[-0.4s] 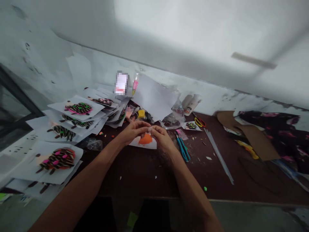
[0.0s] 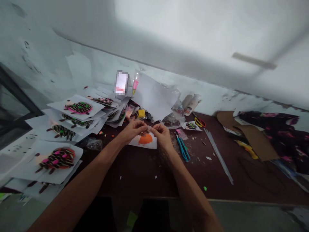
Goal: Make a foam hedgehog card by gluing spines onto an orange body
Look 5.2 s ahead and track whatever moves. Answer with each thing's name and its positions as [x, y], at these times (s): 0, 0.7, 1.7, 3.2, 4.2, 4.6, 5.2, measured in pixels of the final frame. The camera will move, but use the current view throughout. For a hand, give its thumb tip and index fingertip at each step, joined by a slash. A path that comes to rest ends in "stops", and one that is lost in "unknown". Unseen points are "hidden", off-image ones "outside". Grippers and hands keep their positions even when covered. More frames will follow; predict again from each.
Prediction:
small clear plastic packet of brown foam clay: [148, 129] [144, 130] [140, 125] [129, 119] [129, 128] stops
left hand: [149, 126]/[147, 128] [149, 125]/[145, 127] [144, 121]/[141, 122] [127, 120]/[133, 119] [128, 132]/[134, 127] stops
right hand: [150, 128]/[152, 130] [147, 130]/[147, 133] [150, 130]/[148, 131] [139, 135]/[136, 133] [133, 132]/[131, 133] [133, 133]/[130, 133] [136, 133]/[130, 132]

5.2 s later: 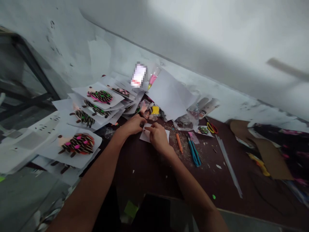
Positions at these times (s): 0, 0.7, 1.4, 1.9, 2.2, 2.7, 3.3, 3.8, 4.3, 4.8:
small clear plastic packet of brown foam clay: [142, 124] [142, 124] [153, 122] [157, 126] [157, 125] [155, 126] [153, 127] [155, 126] hidden hidden
left hand: [142, 129]/[146, 125] [141, 129]/[146, 124] [155, 122]/[160, 118] [158, 128]/[159, 124] [157, 127]/[157, 124] [159, 128]/[156, 126] [160, 128]/[157, 125] [156, 129]/[154, 125] [162, 129]/[158, 131] [162, 128]/[157, 131]
right hand: [150, 130]/[144, 129] [150, 134]/[143, 131] [158, 126]/[155, 127] [160, 128]/[159, 131] [159, 128]/[158, 129] [159, 129]/[156, 129] [159, 129]/[156, 131] [161, 128]/[159, 131] [162, 130]/[160, 132] [160, 131]/[158, 129]

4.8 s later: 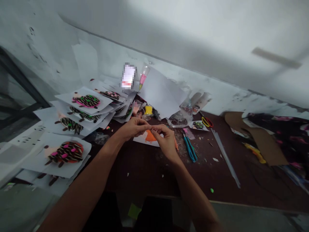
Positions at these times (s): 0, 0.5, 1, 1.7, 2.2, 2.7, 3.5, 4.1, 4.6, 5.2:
small brown foam leg piece: [152, 128] [153, 129] [153, 128] [153, 129] [153, 142] [150, 142] stops
left hand: [154, 126]/[149, 131] [153, 130]/[150, 132] [153, 128]/[149, 134] [152, 129]/[151, 134] [138, 136]/[140, 137] [138, 137]/[141, 139] [138, 136]/[141, 137] [138, 136]/[141, 137] [138, 136]/[140, 137] [146, 128]/[144, 133]
right hand: [152, 130]/[150, 129] [152, 131]/[153, 132] [155, 129]/[154, 128] [156, 130]/[154, 132] [153, 140]/[153, 142] [150, 141]/[151, 145] [152, 148]/[149, 144] [154, 148]/[150, 142] [156, 148]/[150, 143] [159, 144]/[153, 138]

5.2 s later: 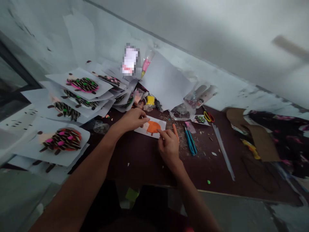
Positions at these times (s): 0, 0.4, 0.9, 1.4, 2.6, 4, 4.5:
small clear plastic packet of brown foam clay: hidden [152, 121] [155, 119] [154, 121] [151, 122] [134, 105] hidden
left hand: [149, 119]/[146, 124] [150, 120]/[160, 114] [156, 118]/[152, 117] [156, 122]/[155, 121] [156, 124]/[153, 128] [137, 102]/[133, 96] [158, 118]/[153, 124]
right hand: [161, 136]/[155, 130] [156, 123]/[154, 123] [164, 120]/[162, 121] [157, 122]/[155, 122] [156, 125]/[155, 128] [172, 115]/[169, 113] [154, 119]/[152, 115]

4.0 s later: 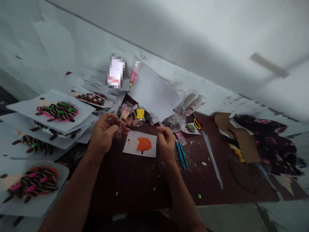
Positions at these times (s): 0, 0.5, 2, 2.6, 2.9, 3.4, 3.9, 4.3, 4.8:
small clear plastic packet of brown foam clay: [119, 130] hidden [131, 151] [129, 153] [127, 151] hidden hidden hidden hidden
small brown foam leg piece: hidden hidden hidden hidden [144, 140] [140, 138] [139, 151] [138, 151] [136, 153]
left hand: [122, 127]/[117, 119] [145, 141]/[141, 146] [143, 134]/[136, 155] [140, 132]/[143, 152] [144, 145]/[145, 144] [138, 139]/[141, 138] [124, 139]/[128, 141] stops
right hand: [160, 133]/[157, 131] [142, 140]/[139, 136] [138, 141]/[142, 137] [140, 141]/[143, 135] [144, 141]/[143, 139] [142, 144]/[141, 145] [138, 149]/[138, 152] [137, 150]/[137, 152] [137, 156]/[136, 152]

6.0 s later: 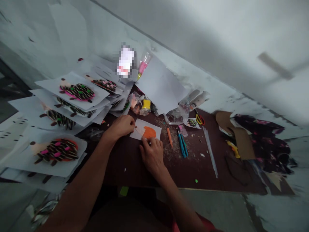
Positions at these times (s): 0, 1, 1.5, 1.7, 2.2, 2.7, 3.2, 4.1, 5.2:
small clear plastic packet of brown foam clay: hidden [142, 123] [148, 123] [149, 121] [149, 122] [149, 123] [150, 123] [150, 122] [150, 118]
left hand: [132, 127]/[134, 130] [145, 122]/[150, 113] [149, 121]/[146, 122] [150, 115]/[144, 119] [150, 119]/[146, 117] [151, 120]/[146, 120] [151, 120]/[150, 121] [151, 118]/[149, 118] [143, 116]/[145, 114]
right hand: [140, 145]/[141, 137] [146, 122]/[143, 123] [155, 122]/[152, 123] [157, 122]/[156, 127] [152, 125]/[153, 124] [153, 124]/[151, 123] [152, 123]/[153, 125] [154, 124]/[149, 123] [156, 121]/[157, 122]

